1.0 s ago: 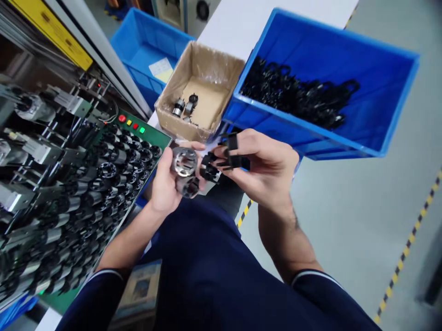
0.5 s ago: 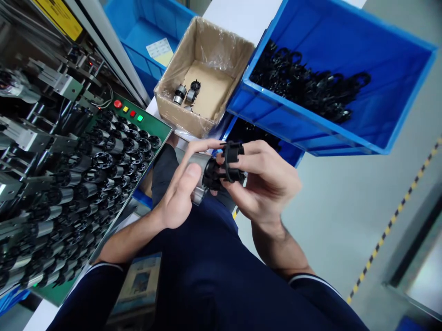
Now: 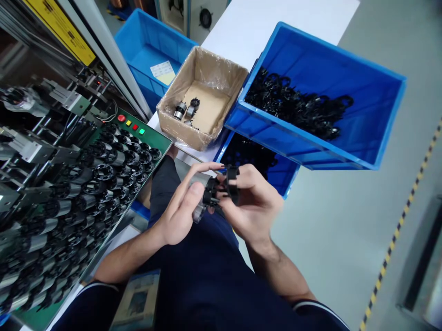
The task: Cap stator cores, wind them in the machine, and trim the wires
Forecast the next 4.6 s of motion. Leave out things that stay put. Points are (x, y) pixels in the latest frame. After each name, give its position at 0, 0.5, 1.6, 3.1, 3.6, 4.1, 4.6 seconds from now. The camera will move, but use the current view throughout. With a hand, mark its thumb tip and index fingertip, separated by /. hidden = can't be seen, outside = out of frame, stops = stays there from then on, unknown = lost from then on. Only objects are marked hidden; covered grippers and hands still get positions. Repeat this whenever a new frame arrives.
steel stator core: (200, 186) (186, 185) (177, 180) (185, 195) (174, 199) (177, 197) (182, 194)
steel stator core: (198, 211) (189, 210) (186, 204) (189, 216) (176, 211) (180, 212) (186, 212)
black plastic end cap: (211, 191) (197, 186) (189, 178) hidden hidden hidden hidden
black plastic end cap: (232, 184) (237, 181) (198, 204) hidden hidden hidden hidden
left hand: (196, 181)/(221, 168) (192, 180)/(204, 177) (161, 167)/(192, 166) (176, 180)/(191, 192) (170, 185)/(178, 192) unknown
right hand: (219, 188)/(222, 192) (205, 208)/(214, 188) (194, 220)/(200, 196) (188, 207)/(189, 200) (245, 176)/(242, 170) (245, 168)/(243, 165) (242, 170)/(246, 155)

